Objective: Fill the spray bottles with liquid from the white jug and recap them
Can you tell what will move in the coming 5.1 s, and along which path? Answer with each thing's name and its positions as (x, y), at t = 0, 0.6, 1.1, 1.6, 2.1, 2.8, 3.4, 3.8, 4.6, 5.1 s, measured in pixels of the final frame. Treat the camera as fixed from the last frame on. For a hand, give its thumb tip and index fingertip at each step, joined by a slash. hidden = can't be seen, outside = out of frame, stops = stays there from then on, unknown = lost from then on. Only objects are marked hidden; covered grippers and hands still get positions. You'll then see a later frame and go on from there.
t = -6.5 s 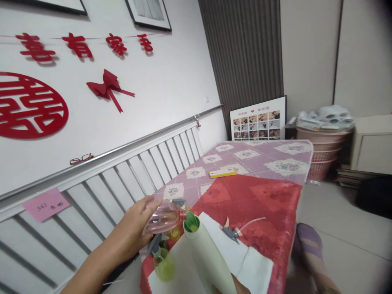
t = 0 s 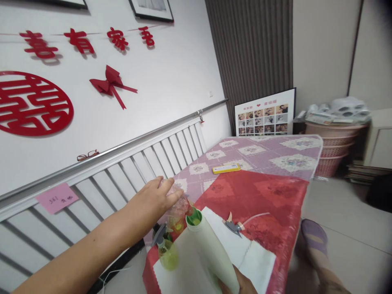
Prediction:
pink translucent spray bottle: (176, 207) (182, 208) (164, 226) (170, 273) (178, 279) (183, 283) (185, 283) (190, 280) stops
white jug with green spout: hidden (210, 256) (211, 260) (212, 264) (214, 272) (204, 268) stops
gray spray trigger head with tube: (233, 226) (233, 226) (233, 226) (233, 226) (233, 226) (235, 227) (237, 220) (216, 219) (168, 217) (173, 243)
left hand: (152, 208)/(181, 191) (168, 205)/(184, 196) (154, 241)/(155, 211) (173, 287)/(159, 269) (182, 292)/(168, 277) (183, 290)/(171, 277) outside/(174, 277) outside/(174, 275) stops

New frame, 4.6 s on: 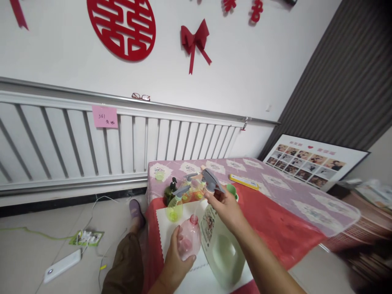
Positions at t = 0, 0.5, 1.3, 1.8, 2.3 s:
gray spray trigger head with tube: (212, 183) (198, 205) (203, 205) (196, 211) (197, 213)
right hand: (205, 192)/(205, 187) (193, 214)/(191, 208) (197, 213)/(194, 209) (193, 220)/(191, 216) (192, 220)/(192, 213)

